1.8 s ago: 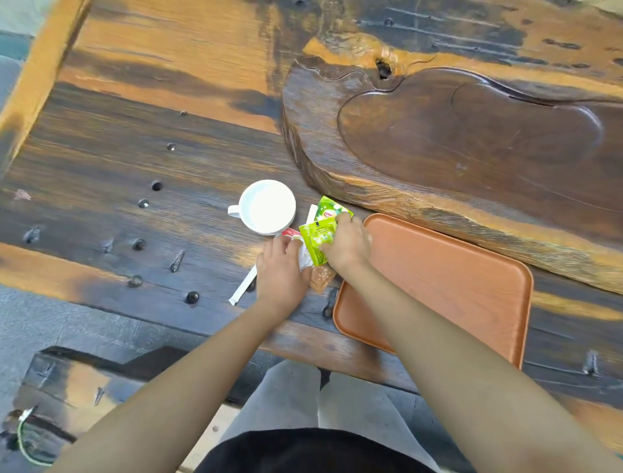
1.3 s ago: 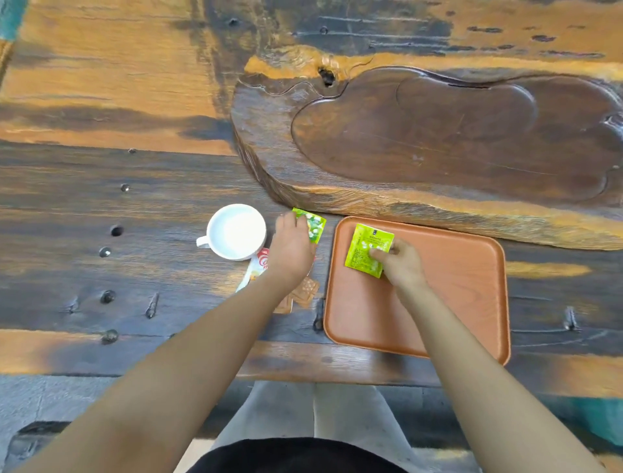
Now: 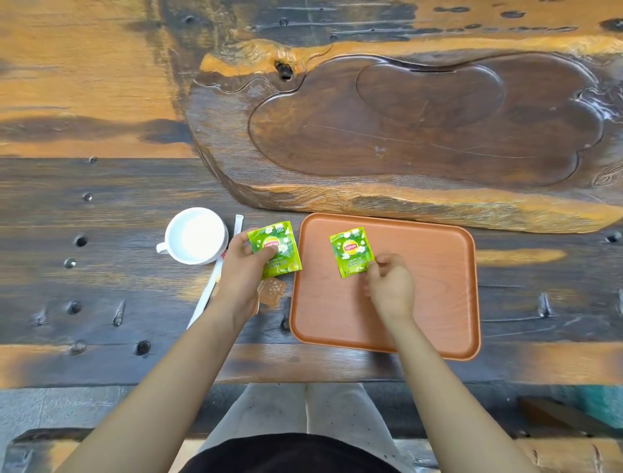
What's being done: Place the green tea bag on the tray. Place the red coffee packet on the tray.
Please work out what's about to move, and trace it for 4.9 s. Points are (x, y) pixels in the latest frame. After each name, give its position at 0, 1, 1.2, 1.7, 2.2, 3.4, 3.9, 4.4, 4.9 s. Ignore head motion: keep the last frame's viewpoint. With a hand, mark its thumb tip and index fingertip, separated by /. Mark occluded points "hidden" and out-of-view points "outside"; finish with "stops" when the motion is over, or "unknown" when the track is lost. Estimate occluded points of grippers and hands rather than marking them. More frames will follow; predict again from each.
green Lipton tea bag: (351, 252) (333, 239) stops
green Lipton tea bag: (275, 249) (296, 261) (315, 259) (368, 243) (367, 239) (372, 247) stops
red Coffee-mate packet: (265, 262) (265, 262) (265, 262) (265, 262) (265, 262) (246, 274) (248, 247) (260, 233) (343, 290)
red Coffee-mate packet: (229, 263) (229, 263) (229, 263) (229, 263) (229, 263) (229, 263) (238, 247) (240, 243) (268, 280)
brown sugar packet: (272, 290) (272, 290) (272, 290) (272, 290) (272, 290) (272, 290) (261, 267) (261, 272) (257, 257)
left hand: (277, 246)/(266, 231) (292, 257)/(289, 242) (309, 257)/(306, 240) (332, 258)/(337, 236) (333, 256)/(335, 236) (228, 276)/(228, 278) (216, 286)/(218, 280) (243, 236)/(252, 234) (267, 271)/(268, 267)
right hand: (370, 263)/(373, 261) (327, 249)/(336, 227) (333, 254)/(332, 249) (381, 244)/(385, 243) (359, 263)/(358, 237) (257, 273)/(257, 251) (253, 246)/(253, 239) (255, 233)/(258, 230) (345, 288)/(350, 285)

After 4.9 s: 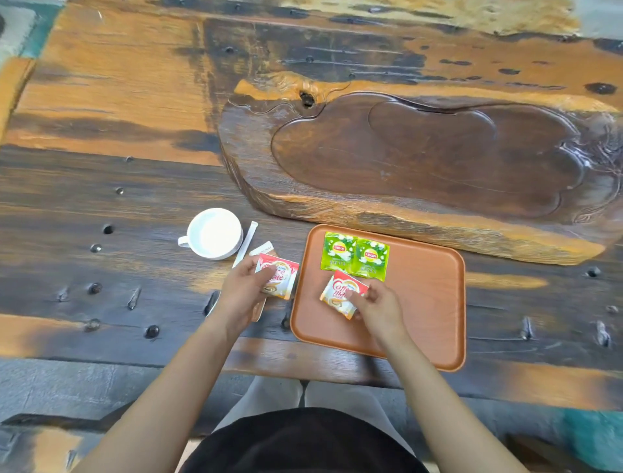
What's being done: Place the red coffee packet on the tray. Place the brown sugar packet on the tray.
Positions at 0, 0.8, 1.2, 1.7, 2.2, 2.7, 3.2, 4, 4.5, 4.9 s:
red Coffee-mate packet: (343, 294) (330, 294) stops
red Coffee-mate packet: (276, 276) (281, 292) (321, 294) (366, 306) (359, 300) (359, 298) (367, 300) stops
brown sugar packet: (264, 251) (264, 251) (264, 251) (264, 251) (264, 251) (264, 251) (264, 251) (289, 262) (329, 328) (322, 329)
brown sugar packet: (257, 309) (257, 309) (257, 309) (257, 309) (257, 309) (257, 309) (257, 309) (242, 302) (261, 292) (270, 299)
left hand: (276, 269)/(277, 265) (277, 284)/(281, 281) (313, 288)/(323, 284) (328, 305)/(336, 286) (327, 312)/(334, 293) (325, 311)/(333, 293) (248, 304)/(245, 284) (241, 301)/(234, 297) (260, 287)/(255, 288) (268, 290)/(266, 290)
right hand: (344, 293)/(349, 290) (333, 309)/(330, 291) (325, 300)/(329, 303) (371, 308)/(375, 320) (369, 303)/(382, 298) (359, 313)/(362, 301) (291, 265)/(297, 256) (288, 258)/(291, 255) (330, 325)/(334, 320) (332, 339)/(326, 326)

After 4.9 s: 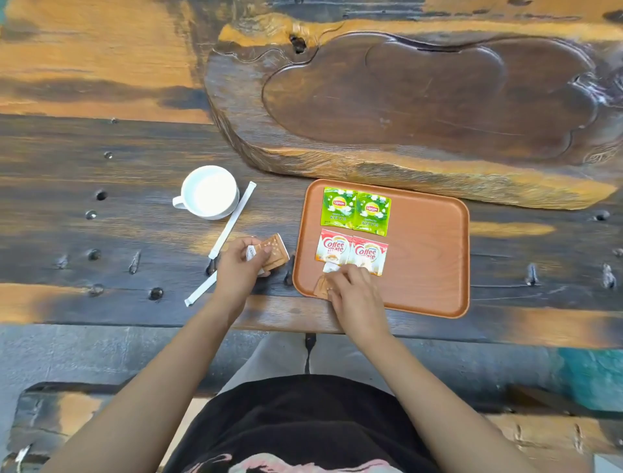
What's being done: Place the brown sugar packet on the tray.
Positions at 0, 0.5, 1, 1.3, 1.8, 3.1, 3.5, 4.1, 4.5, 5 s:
brown sugar packet: (271, 252) (274, 254) (276, 252) (280, 250) (303, 257) (370, 272) (354, 284) (353, 285) (358, 286) (358, 286)
left hand: (268, 246)/(266, 246) (270, 248)/(268, 246) (271, 246)/(270, 245) (275, 244)/(273, 243) (299, 258)/(302, 247) (359, 272)/(357, 269) (323, 286)/(330, 272) (326, 286)/(329, 270) (325, 284)/(330, 269) (235, 260)/(231, 242)
right hand: (336, 292)/(329, 280) (333, 290)/(326, 279) (336, 297)/(322, 282) (325, 286)/(325, 275) (328, 261)/(331, 268) (369, 276)/(373, 276) (358, 281)/(360, 269) (357, 292)/(361, 279) (366, 272)/(366, 258) (324, 251)/(319, 238)

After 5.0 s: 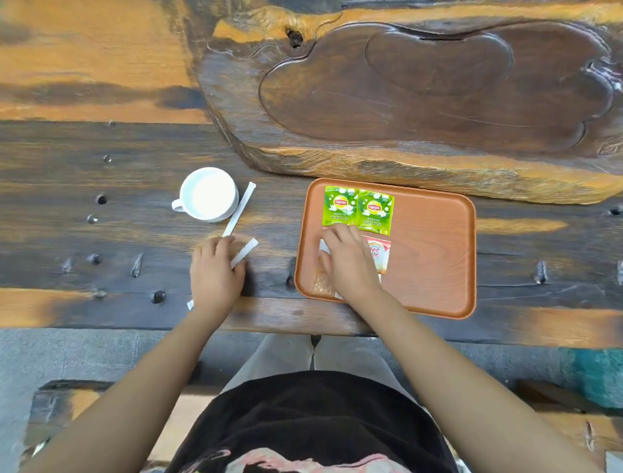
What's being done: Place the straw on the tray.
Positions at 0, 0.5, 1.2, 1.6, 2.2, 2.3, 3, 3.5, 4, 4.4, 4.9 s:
white paper-wrapped straw: (237, 215) (230, 228) (236, 226) (346, 177) (419, 255) (419, 256) (414, 260) (433, 257) stops
white paper-wrapped straw: (238, 257) (232, 265) (227, 275) (282, 238) (340, 234) (343, 235) (357, 245) (398, 243) (407, 249) (435, 263) (435, 266)
left hand: (237, 262)/(232, 245) (223, 272)/(221, 273) (233, 269)/(234, 266) (287, 235)/(290, 234) (350, 230)/(354, 226) (352, 231)/(356, 228) (366, 238)/(367, 232) (405, 242)/(398, 234) (400, 242)/(404, 233) (311, 240)/(298, 229) (303, 244)/(305, 235)
right hand: (326, 252)/(321, 239) (253, 206)/(244, 188) (279, 229)/(273, 227) (364, 202)/(361, 208) (415, 276)/(416, 281) (414, 276)/(417, 277) (410, 278)/(412, 275) (396, 261)/(402, 264) (404, 265)/(402, 265) (430, 272)/(436, 274) (441, 277)/(438, 277)

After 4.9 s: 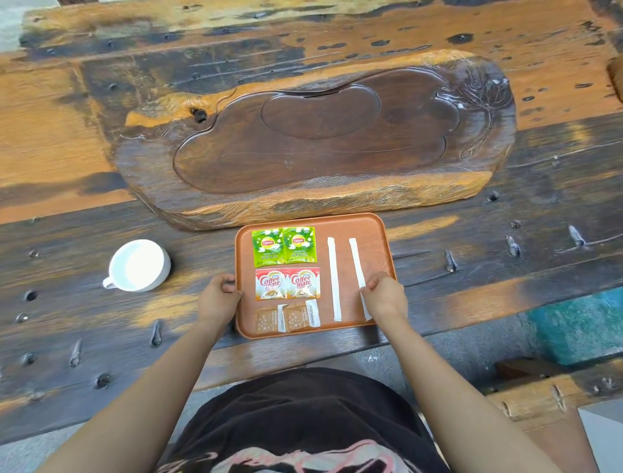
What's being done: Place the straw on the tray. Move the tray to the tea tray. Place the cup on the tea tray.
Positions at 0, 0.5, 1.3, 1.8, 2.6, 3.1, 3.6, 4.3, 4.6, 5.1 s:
white paper-wrapped straw: (360, 279) (360, 147) (360, 147) (360, 147) (360, 147) (360, 147) (351, 106) (356, 134) stops
orange-brown plastic tray: (316, 275) (317, 275) (330, 244) (316, 169) (320, 136) stops
white cup: (139, 265) (139, 265) (139, 265) (139, 265) (139, 265) (139, 265) (139, 265) (139, 265) (139, 265) (148, 255)
left hand: (239, 290)/(239, 281) (239, 290)/(243, 283) (240, 263)/(244, 250) (237, 200)/(239, 181) (248, 161)/(243, 147) (249, 160)/(244, 144) (217, 170)/(216, 168) (114, 322)/(114, 328) (96, 283)/(101, 279) (113, 270)/(116, 272)
right hand: (368, 288)/(367, 288) (389, 275)/(390, 269) (417, 253)/(413, 241) (389, 169)/(388, 160) (395, 134)/(389, 130) (393, 134)/(392, 126) (339, 127)/(356, 120) (198, 263)/(207, 243) (222, 274)/(227, 242) (227, 273)/(230, 243)

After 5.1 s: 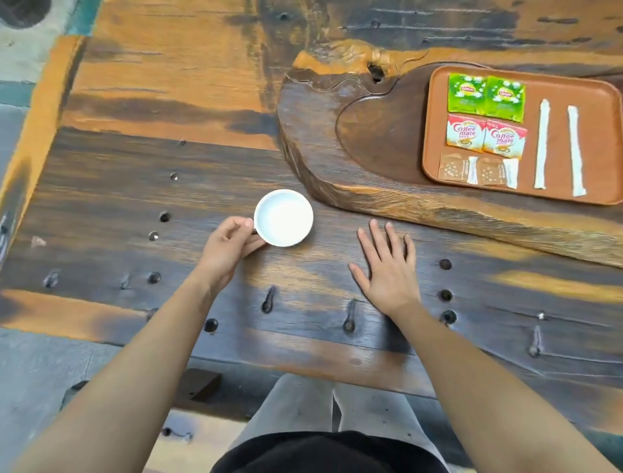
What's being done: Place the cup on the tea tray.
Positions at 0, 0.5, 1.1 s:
white cup: (283, 217) (365, 130) (383, 112)
left hand: (250, 223)/(255, 228) (329, 126)/(334, 132) (350, 101)/(354, 112)

